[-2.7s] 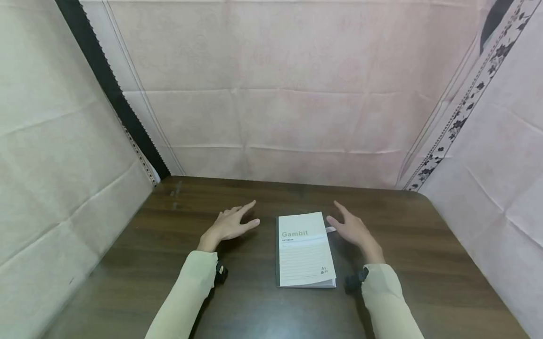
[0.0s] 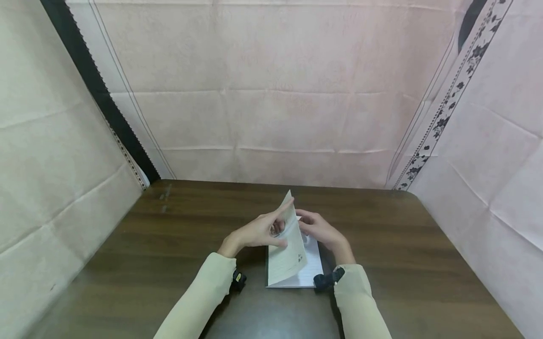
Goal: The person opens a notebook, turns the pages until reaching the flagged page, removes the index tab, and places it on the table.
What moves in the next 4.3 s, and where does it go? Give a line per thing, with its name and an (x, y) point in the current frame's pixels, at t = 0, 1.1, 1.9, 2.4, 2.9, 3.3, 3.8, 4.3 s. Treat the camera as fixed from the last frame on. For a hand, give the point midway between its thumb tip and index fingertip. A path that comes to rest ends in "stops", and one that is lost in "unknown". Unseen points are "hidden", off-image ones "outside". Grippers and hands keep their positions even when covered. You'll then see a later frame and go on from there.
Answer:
white lined notebook: (293, 252) (272, 248) (265, 250) (265, 252) (266, 252) (270, 251) stops
left hand: (289, 222) (249, 205) (229, 229) (229, 235) (254, 236) (266, 233) (278, 235) (281, 234)
right hand: (290, 217) (293, 226) (299, 231) (301, 235) (304, 234) (309, 232) stops

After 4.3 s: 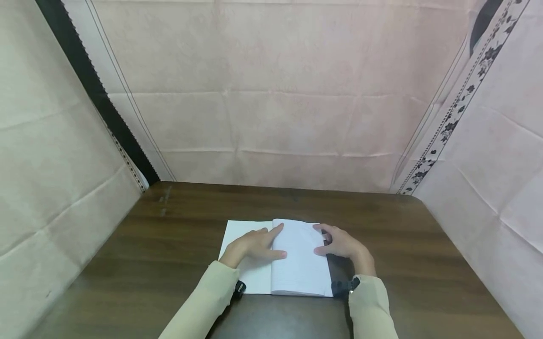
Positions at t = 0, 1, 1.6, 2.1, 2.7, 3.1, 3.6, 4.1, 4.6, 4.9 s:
left hand: (283, 240) (288, 246) (287, 247) (294, 266) (300, 281) (301, 273) (278, 251) (249, 234) (241, 259) (240, 268)

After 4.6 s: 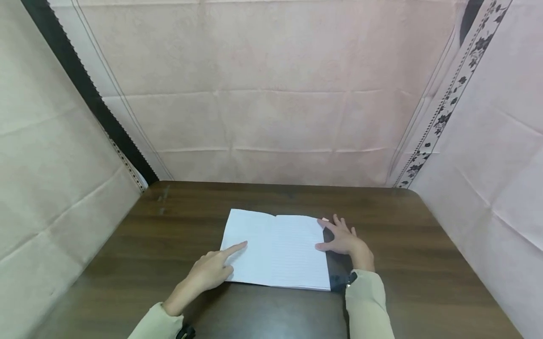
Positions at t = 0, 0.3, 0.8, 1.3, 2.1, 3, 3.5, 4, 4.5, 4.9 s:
left hand: (235, 256) (235, 265) (253, 264) (280, 269) (302, 280) (293, 269) (291, 272) (288, 260) (284, 230) (265, 246)

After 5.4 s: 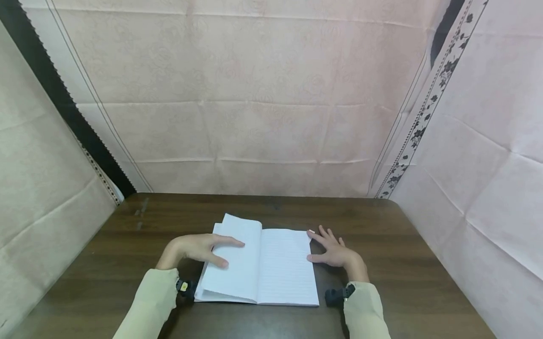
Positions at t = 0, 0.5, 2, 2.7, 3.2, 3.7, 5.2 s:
left hand: (234, 256) (224, 255) (272, 283) (286, 290) (293, 268) (278, 265) (226, 263)

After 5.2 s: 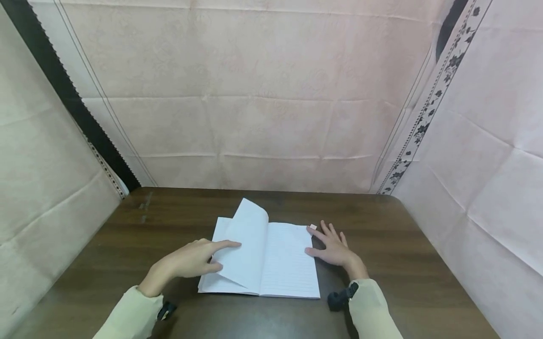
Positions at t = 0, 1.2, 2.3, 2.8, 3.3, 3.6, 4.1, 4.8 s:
left hand: (229, 256) (273, 280) (295, 289) (299, 288) (291, 280) (290, 279) (289, 276) (275, 245)

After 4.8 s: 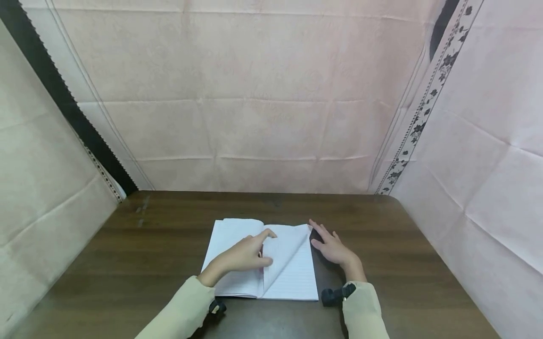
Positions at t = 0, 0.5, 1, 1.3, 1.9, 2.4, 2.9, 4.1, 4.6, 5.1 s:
left hand: (272, 247) (246, 259) (223, 277) (223, 277) (236, 273) (257, 274) (289, 292) (293, 257) (276, 254) (261, 258)

